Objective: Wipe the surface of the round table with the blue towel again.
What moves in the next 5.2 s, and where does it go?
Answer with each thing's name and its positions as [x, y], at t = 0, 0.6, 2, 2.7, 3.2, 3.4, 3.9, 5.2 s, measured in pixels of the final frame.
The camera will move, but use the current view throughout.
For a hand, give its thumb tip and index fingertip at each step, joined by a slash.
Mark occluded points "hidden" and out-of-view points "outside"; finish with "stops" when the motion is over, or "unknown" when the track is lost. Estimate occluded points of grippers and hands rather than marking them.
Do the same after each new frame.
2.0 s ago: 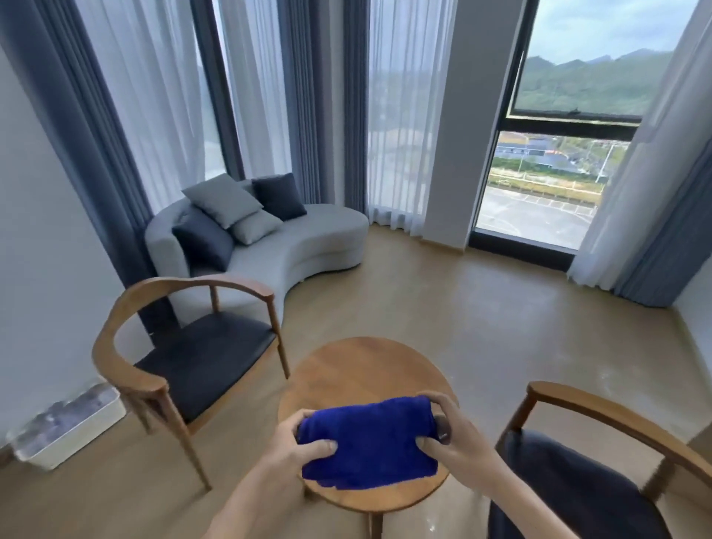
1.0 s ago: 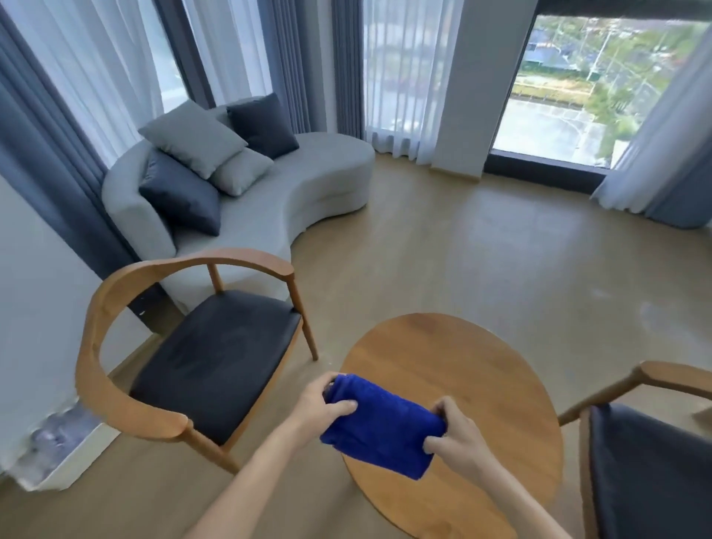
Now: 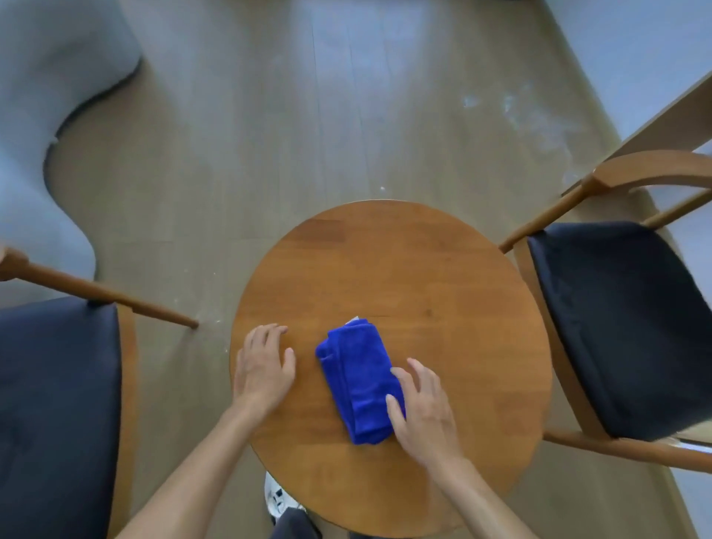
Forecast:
blue towel: [360, 380] [473, 326] [465, 301] [444, 325] [347, 392] [488, 377] [368, 467] [313, 289]
left hand: [287, 349]/[282, 331] [290, 349]/[277, 321] stops
right hand: [393, 396]/[397, 376] [450, 304]/[471, 288] [442, 298]/[458, 274] [438, 342]/[438, 309] [340, 410]/[329, 378] [474, 390]/[483, 360] [363, 484]/[348, 454] [303, 305]/[300, 277]

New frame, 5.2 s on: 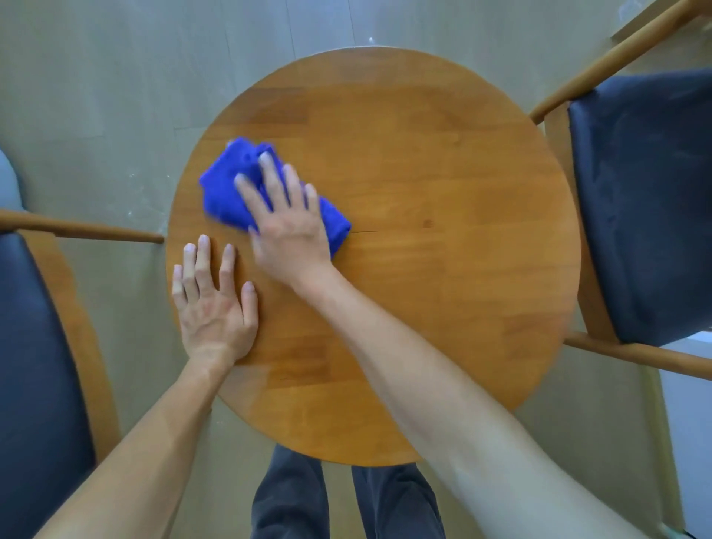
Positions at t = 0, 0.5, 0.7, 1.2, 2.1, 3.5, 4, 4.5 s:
blue towel: [270, 200] [485, 125] [256, 117] [488, 140] [307, 333] hidden hidden hidden
left hand: [246, 282]/[222, 246] [247, 280]/[224, 244] [245, 280]/[221, 245] [248, 280]/[226, 246] [370, 313]/[338, 294] unknown
right hand: [257, 224]/[249, 183] [459, 111]/[505, 89] [229, 140]/[236, 88] [464, 149]/[489, 116] [446, 293]/[456, 267] unknown

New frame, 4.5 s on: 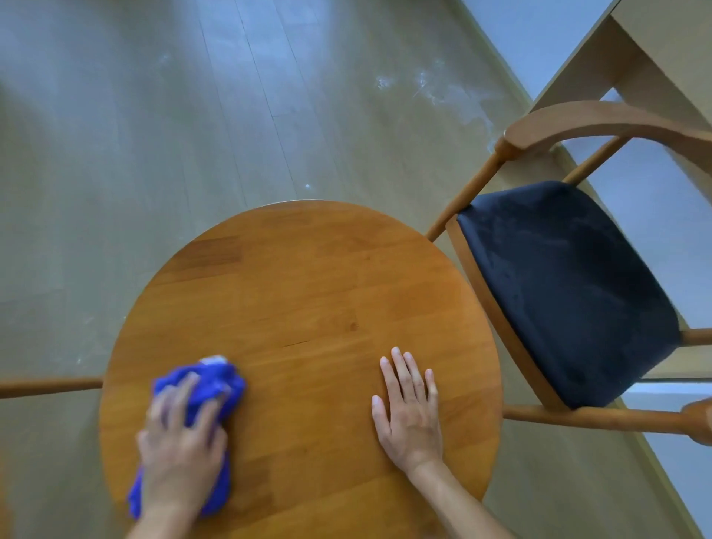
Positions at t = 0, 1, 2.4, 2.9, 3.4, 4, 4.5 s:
blue towel: hidden [368, 495] [308, 450] [345, 408] [325, 414] hidden hidden

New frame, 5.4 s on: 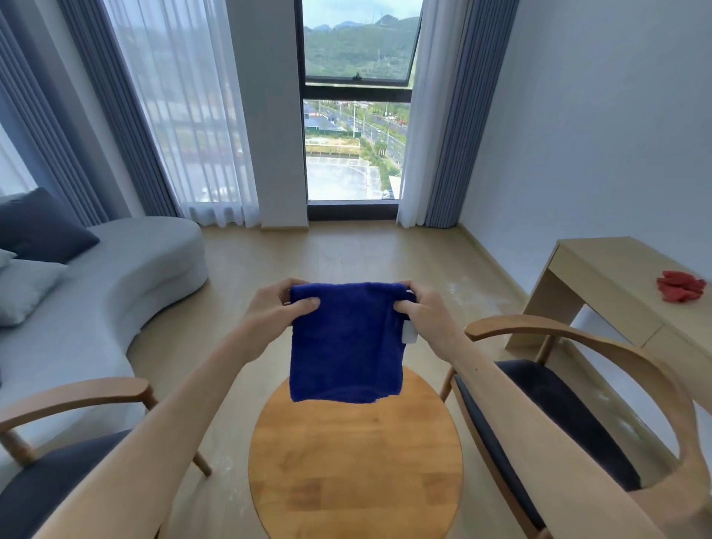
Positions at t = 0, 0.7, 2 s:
left hand: [316, 300]/[317, 292] [317, 294]/[322, 286] [317, 322]/[323, 317]
right hand: [399, 304]/[385, 293] [396, 319]/[395, 311] [396, 346]/[387, 328]

